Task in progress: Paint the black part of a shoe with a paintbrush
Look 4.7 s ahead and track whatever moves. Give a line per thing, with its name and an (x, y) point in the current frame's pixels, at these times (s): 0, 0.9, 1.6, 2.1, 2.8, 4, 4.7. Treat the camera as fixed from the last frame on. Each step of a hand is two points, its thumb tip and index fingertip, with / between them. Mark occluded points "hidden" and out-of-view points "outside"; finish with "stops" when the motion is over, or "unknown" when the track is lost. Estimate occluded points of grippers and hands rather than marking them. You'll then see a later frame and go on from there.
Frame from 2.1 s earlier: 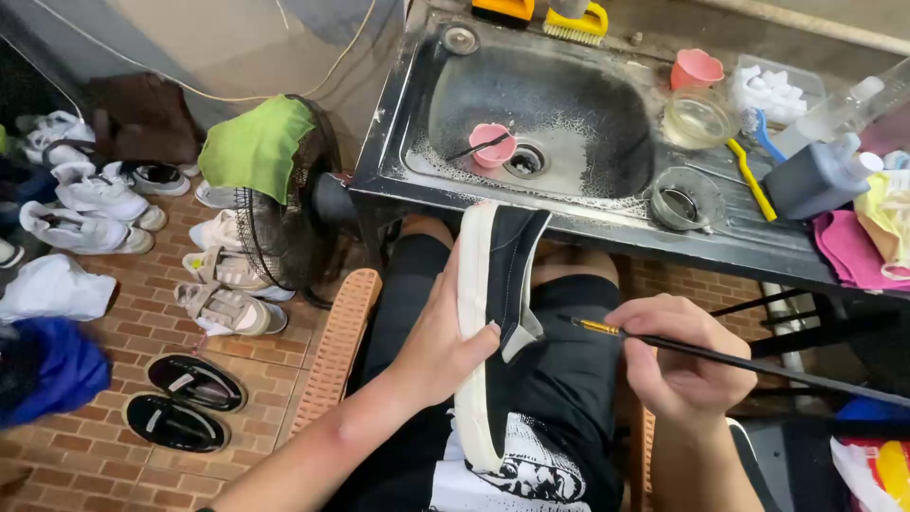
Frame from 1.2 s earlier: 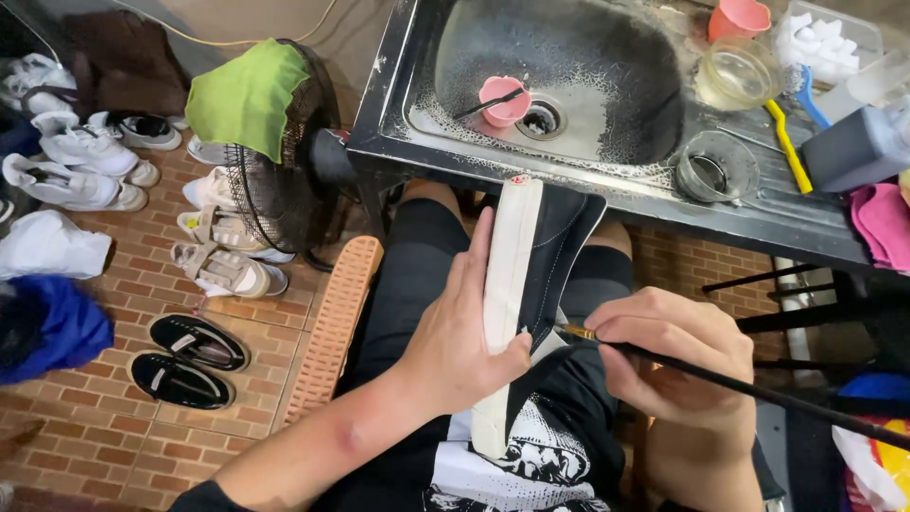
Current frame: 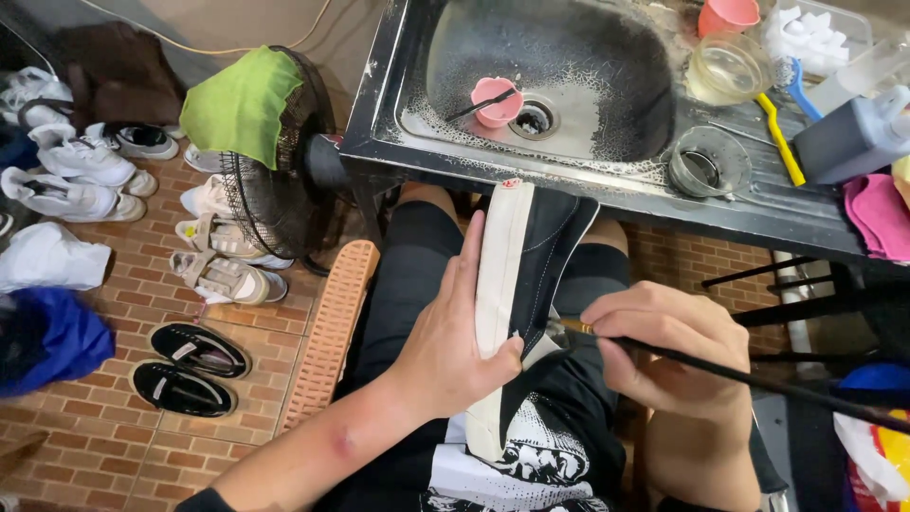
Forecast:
long black paintbrush with gold ferrule: (711, 368) (738, 357) (747, 341) (748, 331) (906, 165) (842, 142) (781, 351)
right hand: (594, 339)/(596, 335) (623, 318)/(629, 313) (641, 286)/(652, 284) (631, 291)/(642, 282) (842, 154)/(831, 153) (763, 147)/(759, 149) (664, 305)/(678, 296)

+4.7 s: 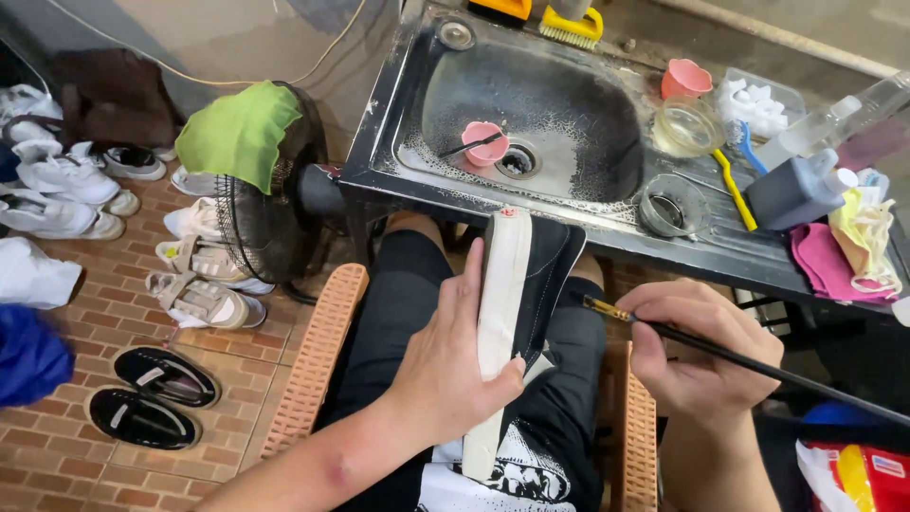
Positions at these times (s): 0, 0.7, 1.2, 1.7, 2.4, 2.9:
long black paintbrush with gold ferrule: (732, 356) (703, 384) (722, 339) (714, 348) (662, 429) (663, 423)
right hand: (635, 317)/(647, 310) (582, 334)/(589, 334) (602, 291)/(606, 287) (589, 305)/(593, 300) (560, 376)/(566, 368) (564, 370)/(571, 367)

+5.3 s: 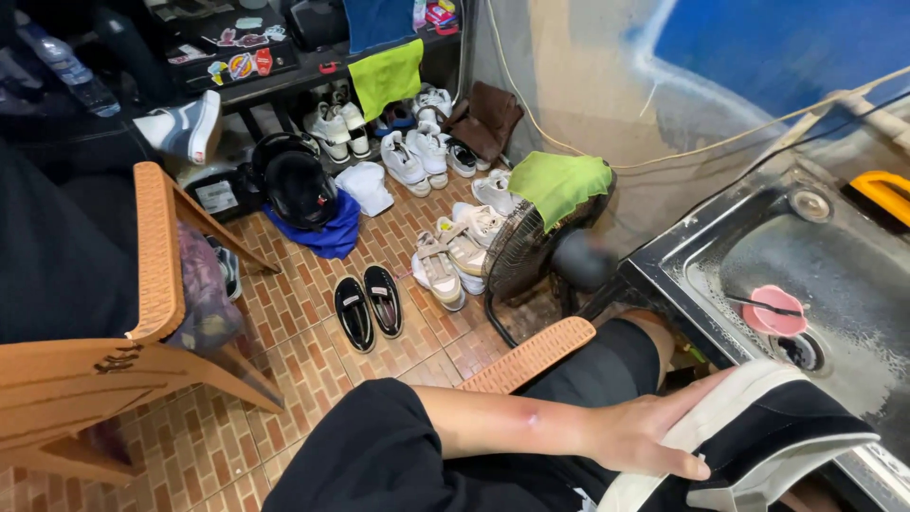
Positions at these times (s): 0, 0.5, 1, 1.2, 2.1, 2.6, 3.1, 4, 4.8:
black slip-on shoe with white sole: (732, 441) (726, 449) (720, 448) (732, 467) (741, 468) (732, 469) (738, 473) stops
left hand: (702, 469)/(739, 363) (707, 467)/(736, 359) (704, 468)/(725, 361) (733, 480)/(743, 376) (746, 469)/(745, 363) (735, 459)/(735, 357) (734, 470)/(746, 362) (747, 476)/(749, 366) (736, 477)/(749, 366)

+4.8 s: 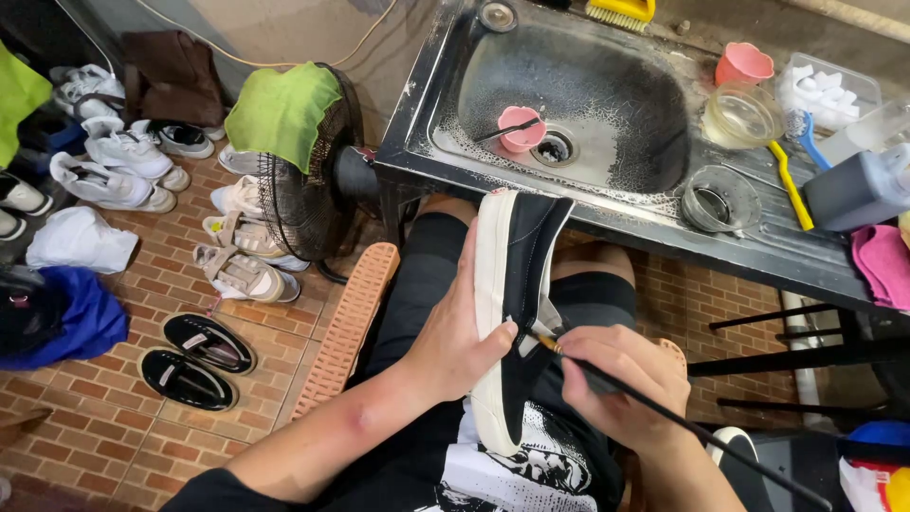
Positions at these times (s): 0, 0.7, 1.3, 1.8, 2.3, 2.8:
long black paintbrush with gold ferrule: (665, 412) (661, 426) (660, 415) (683, 397) (665, 415) (839, 256)
right hand: (567, 349)/(569, 347) (558, 361)/(559, 357) (559, 360)/(559, 359) (577, 342)/(580, 342) (566, 354)/(566, 354) (797, 232)/(791, 229)

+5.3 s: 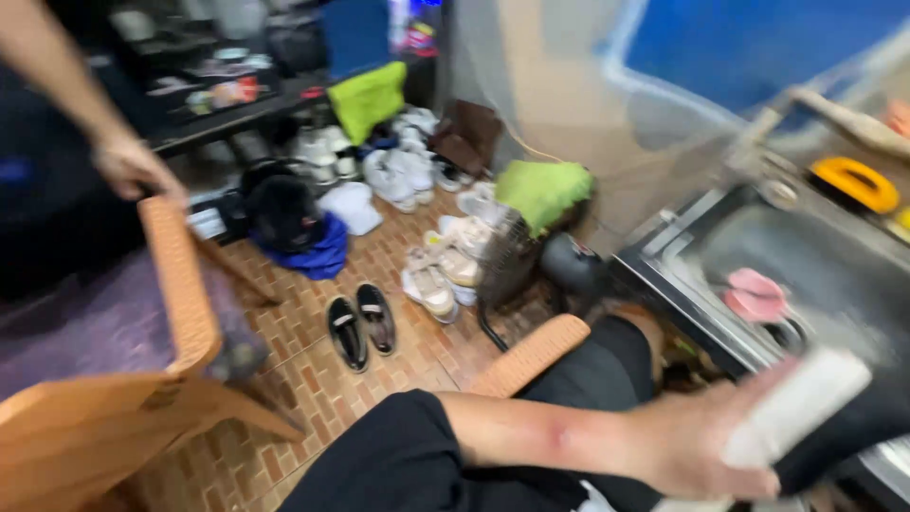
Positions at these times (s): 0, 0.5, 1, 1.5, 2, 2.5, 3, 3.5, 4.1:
black slip-on shoe with white sole: (775, 452) (762, 478) (767, 473) (769, 474) (764, 476) (758, 483) stops
left hand: (762, 481)/(786, 355) (756, 479)/(776, 363) (778, 483)/(780, 367) (776, 481)/(784, 367) (766, 487)/(773, 367) (743, 496)/(767, 372) (746, 498)/(768, 374) stops
right hand: (846, 404)/(837, 407) outside outside outside outside outside outside outside outside

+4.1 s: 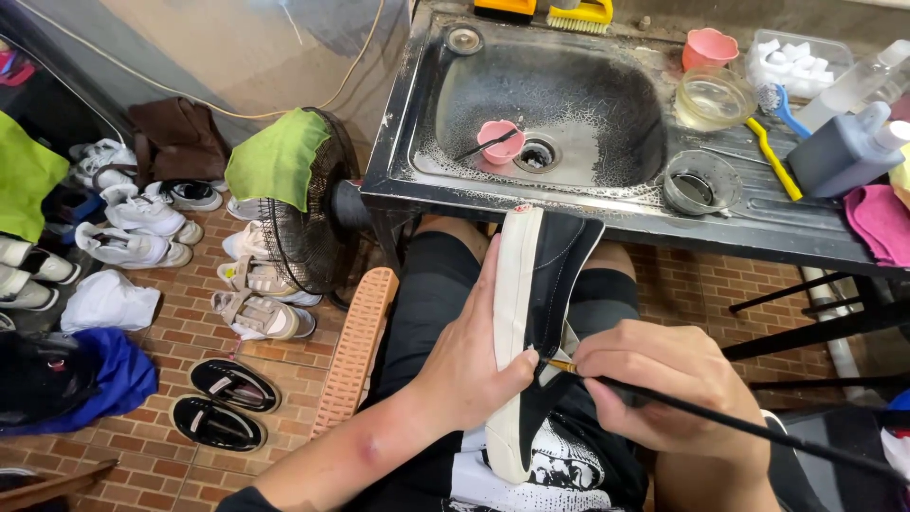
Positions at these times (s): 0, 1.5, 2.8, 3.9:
black slip-on shoe with white sole: (533, 341) (532, 342) (532, 326) (556, 330)
long black paintbrush with gold ferrule: (704, 412) (779, 161) hidden (732, 345)
left hand: (534, 355)/(495, 242) (523, 350)/(498, 238) (533, 351)/(501, 223) (550, 347)/(516, 229)
right hand: (584, 376)/(584, 371) (734, 181)/(729, 180) (648, 226)/(642, 223) (611, 323)/(618, 320)

